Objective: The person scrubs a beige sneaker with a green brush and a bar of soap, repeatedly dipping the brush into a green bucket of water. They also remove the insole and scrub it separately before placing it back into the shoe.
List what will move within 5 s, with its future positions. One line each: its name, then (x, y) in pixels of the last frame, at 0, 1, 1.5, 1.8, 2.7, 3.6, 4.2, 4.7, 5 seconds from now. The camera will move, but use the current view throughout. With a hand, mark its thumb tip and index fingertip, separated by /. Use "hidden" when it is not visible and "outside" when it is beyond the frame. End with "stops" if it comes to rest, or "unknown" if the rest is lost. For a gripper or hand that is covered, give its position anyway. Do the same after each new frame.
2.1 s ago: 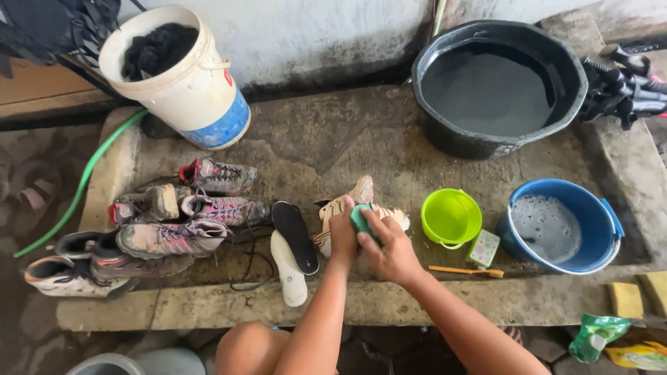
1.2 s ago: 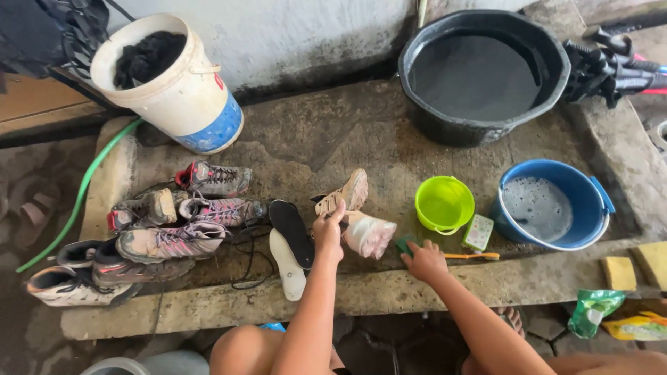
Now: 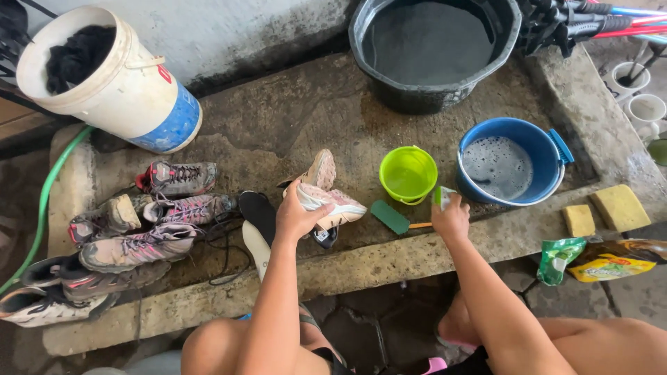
beige sneaker: (331, 207) (343, 211) (341, 226) (339, 226) (337, 229) (338, 230) (320, 228) (336, 217) (339, 220)
lime green and white scrub brush: (444, 197) (467, 180) (424, 161) (306, 239) (300, 236) (294, 227) (294, 212) (281, 227) (283, 237)
left hand: (335, 210)/(300, 182) (345, 226)/(315, 190) (344, 249)/(318, 208) (333, 259)/(311, 212) (322, 261)/(307, 220) (326, 259)/(309, 220) (327, 245)/(315, 217) (321, 246)/(313, 211) (329, 258)/(321, 214)
right hand: (437, 208)/(451, 199) (467, 168)/(468, 174) (429, 154)/(433, 143) (327, 244)/(320, 217) (325, 251)/(318, 230) (318, 238)/(312, 216) (317, 226)/(311, 203) (310, 238)/(300, 216) (318, 243)/(308, 230)

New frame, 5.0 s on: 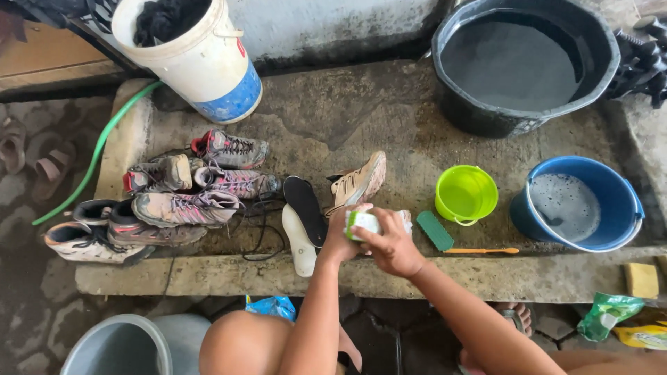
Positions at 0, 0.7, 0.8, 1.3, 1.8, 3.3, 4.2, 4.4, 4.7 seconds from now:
beige sneaker: (390, 221) (392, 223) (374, 226) (378, 232) (379, 233) (380, 227) (382, 223) (380, 222) (374, 222)
lime green and white scrub brush: (362, 225) (364, 219) (389, 225) (403, 225) (391, 205) (402, 217) (396, 227) (397, 220) (391, 201)
left hand: (372, 256)/(372, 212) (371, 249)/(368, 206) (368, 255)/(366, 207) (362, 260)/(358, 212) (364, 250)/(371, 212) (369, 255)/(367, 207) (370, 248)/(369, 203) stops
right hand: (368, 240)/(361, 224) (368, 242)/(365, 220) (387, 242)/(387, 220) (395, 236)/(398, 214) (386, 211)/(396, 189) (394, 225)/(402, 204) (388, 237)/(400, 215) (384, 227)/(395, 204) (382, 215)/(392, 190)

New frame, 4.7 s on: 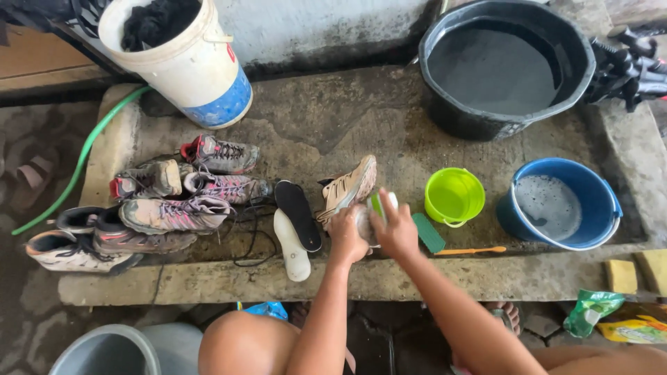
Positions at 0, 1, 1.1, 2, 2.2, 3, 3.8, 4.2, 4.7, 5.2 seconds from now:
beige sneaker: (366, 225) (369, 229) (388, 227) (389, 230) (376, 233) (371, 228) (373, 213) (384, 192) (394, 203) (399, 211)
lime green and white scrub brush: (382, 204) (371, 201) (368, 227) (367, 204) (397, 228) (388, 228) (407, 188) (411, 189) (448, 153) (438, 162)
left hand: (369, 249)/(363, 207) (374, 249)/(363, 210) (369, 239)/(361, 209) (370, 253)/(363, 217) (372, 258)/(366, 214) (360, 258)/(351, 212) (362, 238)/(353, 215) (382, 229)/(359, 201) (388, 234)/(368, 195) (388, 233)/(381, 208)
right hand: (373, 218)/(382, 194) (363, 212)/(371, 187) (358, 237)/(366, 209) (359, 217)/(366, 192) (386, 241)/(390, 220) (380, 244)/(385, 221) (400, 211)/(400, 200) (404, 209)/(398, 179) (428, 174)/(438, 141) (425, 183)/(432, 147)

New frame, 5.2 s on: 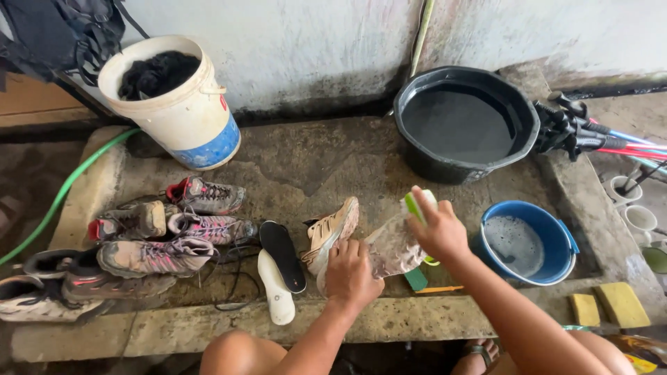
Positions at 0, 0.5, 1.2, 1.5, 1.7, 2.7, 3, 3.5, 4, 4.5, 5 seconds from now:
beige sneaker: (385, 251) (391, 268) (377, 255) (388, 266) (375, 242) (369, 243) (378, 245) (382, 253) (388, 254) (388, 250) (374, 244)
lime green and white scrub brush: (418, 205) (392, 218) (399, 236) (404, 207) (385, 250) (413, 239) (416, 211) (421, 211) (419, 206) (427, 210) (411, 220)
left hand: (375, 273)/(368, 249) (382, 284)/(378, 254) (367, 277)/(361, 245) (380, 284)/(373, 253) (371, 275)/(359, 243) (357, 271)/(347, 242) (375, 278)/(356, 242) (373, 279)/(356, 245) (377, 283)/(361, 248) (378, 281)/(358, 243) (374, 278)/(353, 246)
right hand: (407, 225)/(412, 192) (382, 238)/(381, 207) (389, 251)/(392, 220) (393, 216)/(401, 190) (379, 261)/(385, 229) (403, 247)/(409, 215) (410, 219)/(416, 194) (412, 217)/(422, 198) (413, 213)/(418, 189) (424, 212)/(431, 193) (399, 235)/(408, 210)

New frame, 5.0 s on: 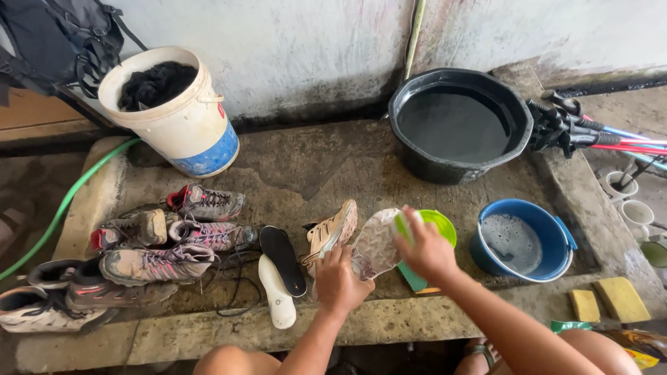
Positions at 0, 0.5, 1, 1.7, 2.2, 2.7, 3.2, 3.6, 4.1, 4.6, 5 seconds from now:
beige sneaker: (371, 249) (382, 261) (376, 257) (379, 272) (365, 239) (370, 256) (381, 272) (386, 272) (386, 274) (377, 267) (376, 275)
lime green and white scrub brush: (406, 224) (414, 217) (403, 221) (395, 226) (385, 262) (381, 252) (401, 214) (410, 209) (410, 214) (386, 238) (377, 246)
left hand: (372, 282)/(350, 251) (373, 285)/(357, 254) (370, 285)/(355, 254) (375, 291)/(367, 259) (357, 270)/(341, 243) (382, 273)/(361, 257) (384, 279)/(379, 264) (385, 285)/(385, 272) (380, 285)/(384, 267) (383, 294)/(384, 259) (384, 287)/(389, 271)
right hand: (395, 239)/(403, 214) (399, 231)/(409, 203) (392, 235)/(395, 208) (382, 238)/(388, 211) (377, 278)/(376, 245) (378, 262)/(384, 233) (390, 235)/(396, 205) (396, 229)/(404, 201) (402, 229)/(409, 203) (385, 262)/(381, 234) (382, 258)/(376, 233)

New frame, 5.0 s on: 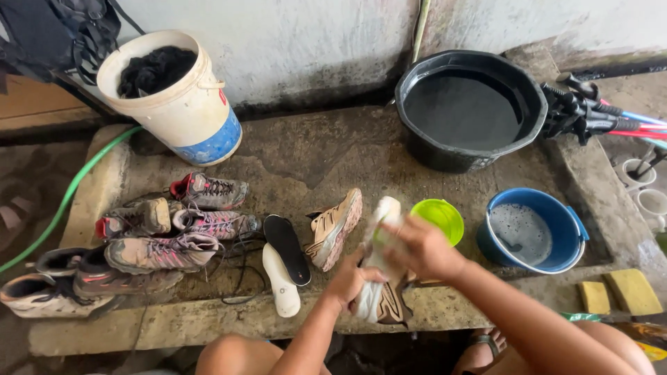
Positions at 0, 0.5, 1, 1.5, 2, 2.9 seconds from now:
beige sneaker: (382, 265) (375, 257) (381, 260) (390, 260) (390, 253) (392, 261)
lime green and white scrub brush: (384, 235) (378, 263) (391, 232) (413, 206) (415, 206) (415, 195)
left hand: (391, 277)/(395, 260) (384, 276)/(386, 259) (389, 286)/(373, 246) (393, 280)/(391, 241) (382, 274)/(388, 241) (383, 281)/(379, 247)
right hand: (389, 248)/(383, 221) (378, 274)/(368, 247) (386, 245)/(389, 222) (405, 212)/(413, 193) (408, 207)/(418, 186) (403, 205)/(409, 183)

